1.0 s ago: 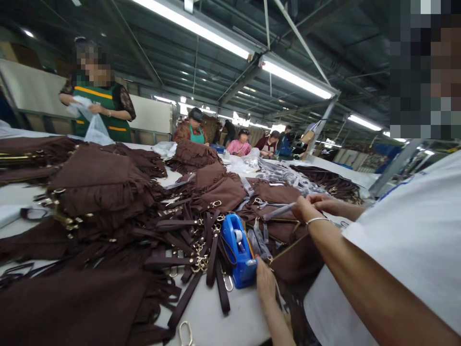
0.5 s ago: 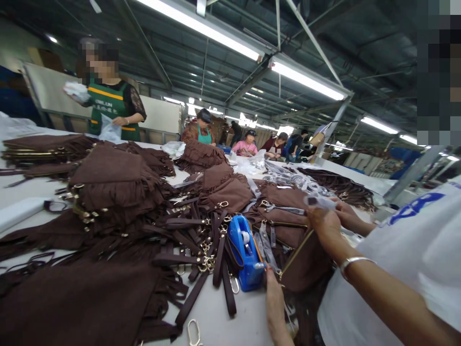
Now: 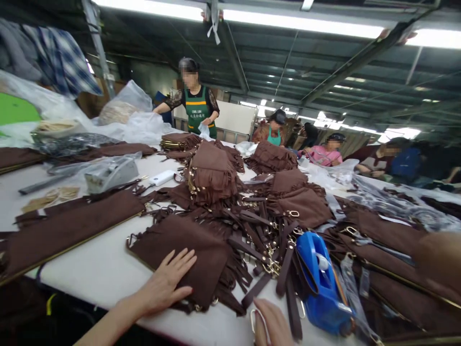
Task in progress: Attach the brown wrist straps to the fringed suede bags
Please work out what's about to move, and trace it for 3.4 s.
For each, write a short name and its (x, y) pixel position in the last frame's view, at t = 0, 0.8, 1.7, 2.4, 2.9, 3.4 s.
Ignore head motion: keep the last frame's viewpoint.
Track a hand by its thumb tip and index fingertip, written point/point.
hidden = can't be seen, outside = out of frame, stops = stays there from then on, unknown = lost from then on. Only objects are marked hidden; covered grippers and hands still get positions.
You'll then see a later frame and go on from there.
brown wrist strap with gold clasp: hidden (293, 240) (231, 302) (208, 338) (201, 344) (225, 313)
left hand: (190, 283)/(197, 255) (204, 269)/(209, 269) (213, 283)/(221, 304) (209, 317)/(206, 335) (201, 322)/(200, 338) (209, 299)/(210, 270)
right hand: (259, 313)/(253, 301) (288, 235)/(281, 234) (219, 311)/(222, 284) unknown

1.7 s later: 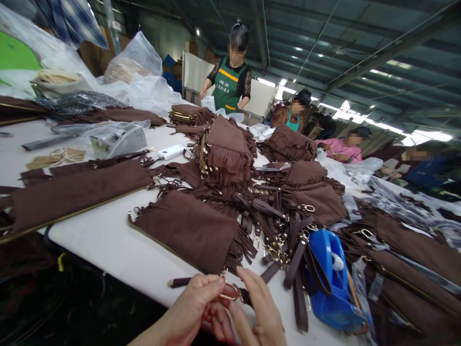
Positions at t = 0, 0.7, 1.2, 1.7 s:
brown wrist strap with gold clasp: (246, 297) (217, 325) (209, 327) (231, 297)
left hand: (229, 276)/(234, 296) (220, 306)/(214, 320) (209, 306)/(208, 321) (217, 283)/(219, 255)

